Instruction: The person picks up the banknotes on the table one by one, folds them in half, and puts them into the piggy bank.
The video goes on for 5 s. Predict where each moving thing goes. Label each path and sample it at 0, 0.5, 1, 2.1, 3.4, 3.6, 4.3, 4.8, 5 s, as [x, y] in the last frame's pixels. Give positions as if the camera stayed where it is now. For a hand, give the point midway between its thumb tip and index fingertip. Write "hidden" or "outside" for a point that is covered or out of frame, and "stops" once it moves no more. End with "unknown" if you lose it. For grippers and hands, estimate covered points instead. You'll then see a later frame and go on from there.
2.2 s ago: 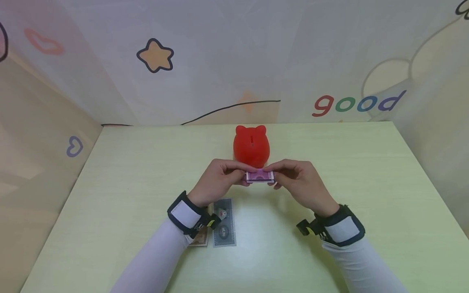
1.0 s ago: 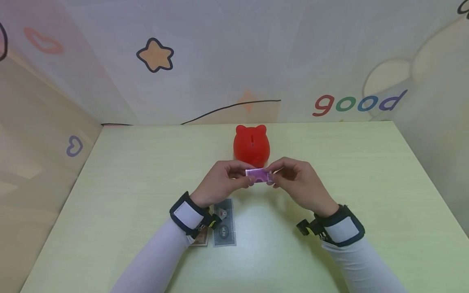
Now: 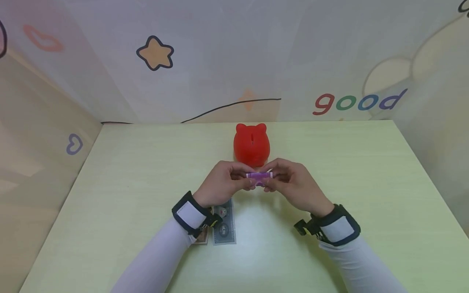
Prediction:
left hand: [258, 176] [257, 174] [258, 173] [259, 176] [244, 149] [244, 144] [253, 139] [255, 142] [255, 142]

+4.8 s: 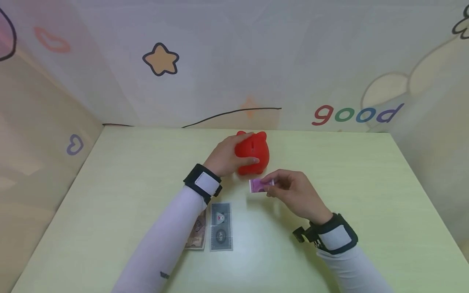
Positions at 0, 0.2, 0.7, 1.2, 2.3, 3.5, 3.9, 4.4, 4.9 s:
purple banknote: [262, 186] [262, 185] [263, 185] [268, 178] [262, 146] [259, 140] stops
right hand: [263, 183] [263, 184] [264, 184] [269, 177] [261, 144] [252, 138] [252, 136] [253, 132] [252, 132]

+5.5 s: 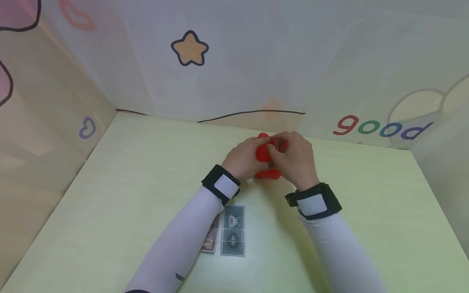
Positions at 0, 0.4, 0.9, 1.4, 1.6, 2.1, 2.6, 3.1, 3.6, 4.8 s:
right hand: [272, 143] [276, 144] [276, 147] [277, 149] [277, 150] [277, 144] [277, 149] [278, 147] [277, 146] [301, 150]

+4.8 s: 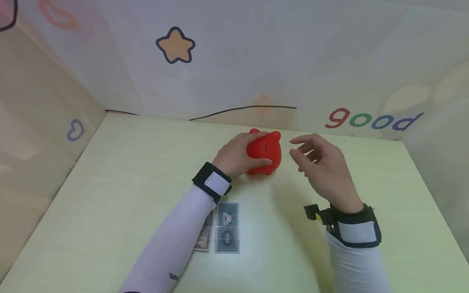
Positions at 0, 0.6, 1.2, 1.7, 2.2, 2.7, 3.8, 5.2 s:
blue-grey banknote: [228, 227] [228, 227] [228, 227] [228, 227] [228, 227] [228, 227] [250, 197] [267, 168]
left hand: [268, 149] [268, 149] [259, 146] [250, 165] [242, 192] [234, 193] [251, 187] [264, 165]
right hand: [290, 147] [284, 165] [277, 168] [273, 172] [256, 189] [241, 202] [264, 182] [281, 153]

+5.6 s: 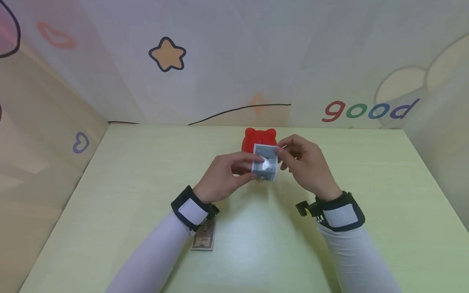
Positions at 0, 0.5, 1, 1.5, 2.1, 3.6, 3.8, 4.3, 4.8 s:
blue-grey banknote: [265, 164] [262, 157] [264, 155] [262, 154] [259, 157] stops
left hand: [261, 169] [255, 157] [258, 160] [256, 160] [256, 158] [258, 161] stops
right hand: [276, 149] [271, 155] [274, 151] [270, 161] [272, 156] [263, 161] [262, 162] [264, 157] [265, 157]

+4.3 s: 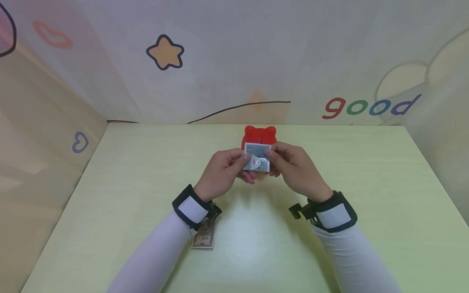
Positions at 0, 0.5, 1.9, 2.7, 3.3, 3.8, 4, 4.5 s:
left hand: [256, 161] [257, 161] [257, 162] [253, 153] [251, 152] [253, 154] stops

